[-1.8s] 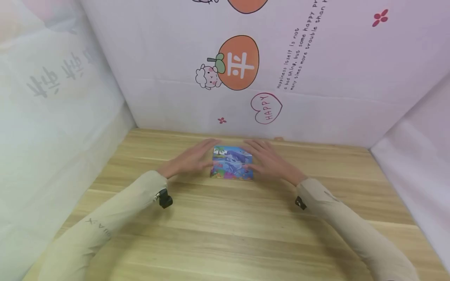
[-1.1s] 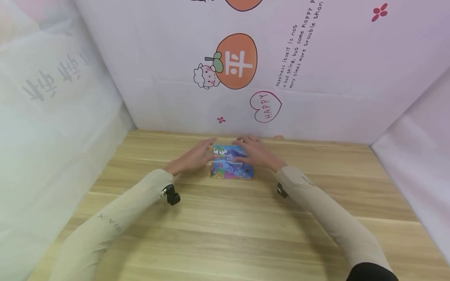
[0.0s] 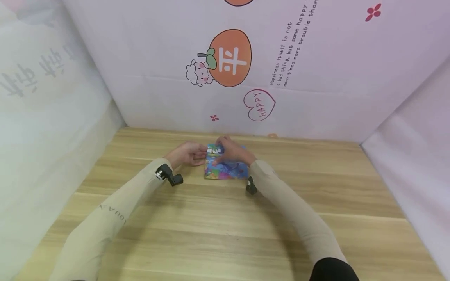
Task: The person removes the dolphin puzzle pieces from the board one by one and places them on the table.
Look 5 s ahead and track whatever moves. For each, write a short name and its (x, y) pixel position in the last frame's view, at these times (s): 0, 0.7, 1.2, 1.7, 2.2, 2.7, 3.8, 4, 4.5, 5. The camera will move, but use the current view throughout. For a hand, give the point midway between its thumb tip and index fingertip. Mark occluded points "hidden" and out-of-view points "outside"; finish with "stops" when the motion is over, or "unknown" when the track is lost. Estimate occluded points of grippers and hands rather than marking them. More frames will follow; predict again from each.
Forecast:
palm tree puzzle piece: (214, 149) (214, 150) (215, 147) (224, 144) (242, 146) (252, 149) (253, 155) stops
right hand: (218, 154) (218, 153) (219, 147) (230, 143) (249, 144) (260, 147) (262, 154) (261, 152) (256, 148) (241, 149)

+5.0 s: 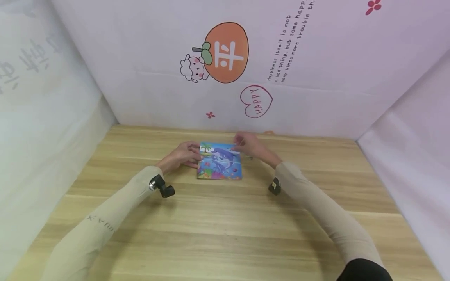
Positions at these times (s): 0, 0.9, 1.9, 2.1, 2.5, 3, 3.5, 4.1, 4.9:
blue and purple dolphin head puzzle piece: (220, 148) (221, 148) (220, 148) (219, 148) (221, 147) (221, 146) (223, 146) (232, 142) (261, 146)
right hand: (237, 147) (222, 153) (222, 153) (222, 152) (226, 147) (228, 147) (230, 144) (241, 138) (269, 143)

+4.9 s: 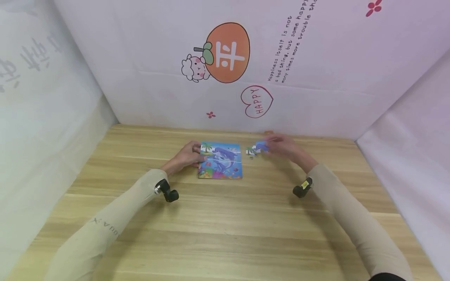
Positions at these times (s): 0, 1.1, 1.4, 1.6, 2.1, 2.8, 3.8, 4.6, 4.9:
blue and purple dolphin head puzzle piece: (262, 146) (268, 153) (268, 153) (268, 153) (266, 152) (268, 152) hidden (270, 153) (270, 153)
right hand: (269, 143) (278, 151) (278, 151) (278, 151) (278, 152) (277, 154) (255, 149) (234, 154) (233, 154)

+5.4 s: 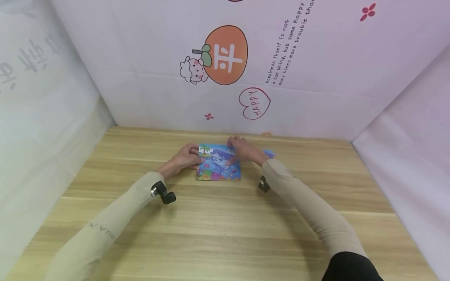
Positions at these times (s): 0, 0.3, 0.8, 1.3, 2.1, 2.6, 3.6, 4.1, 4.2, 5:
blue sky corner puzzle piece: (232, 150) (231, 150) (232, 150) (231, 150) (231, 149) (233, 146) (257, 144) (272, 145) (277, 146) (283, 155)
right hand: (231, 155) (232, 154) (232, 155) (230, 155) (231, 151) (236, 147) (265, 142) (280, 144) (283, 145) (291, 153)

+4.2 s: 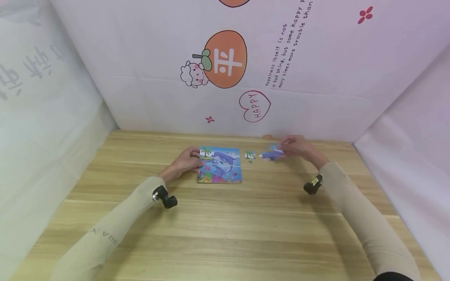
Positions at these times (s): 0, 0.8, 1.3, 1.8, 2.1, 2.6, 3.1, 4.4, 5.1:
blue sky corner puzzle piece: (277, 148) (283, 157) stops
right hand: (284, 148) (292, 155) (292, 155) (292, 155) (292, 150) (279, 147) (256, 151) (212, 167) (212, 167)

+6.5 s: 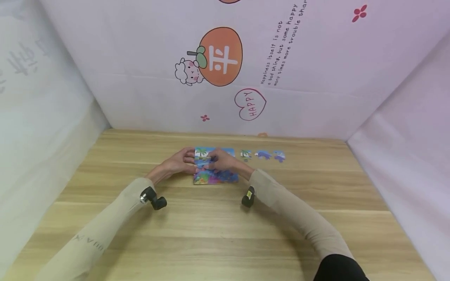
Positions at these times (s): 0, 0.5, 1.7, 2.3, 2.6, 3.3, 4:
light blue sea edge puzzle piece: (203, 163) (204, 162) (235, 156) (248, 162) (247, 165) stops
right hand: (210, 167) (209, 163) (245, 152) (257, 160) (259, 165) stops

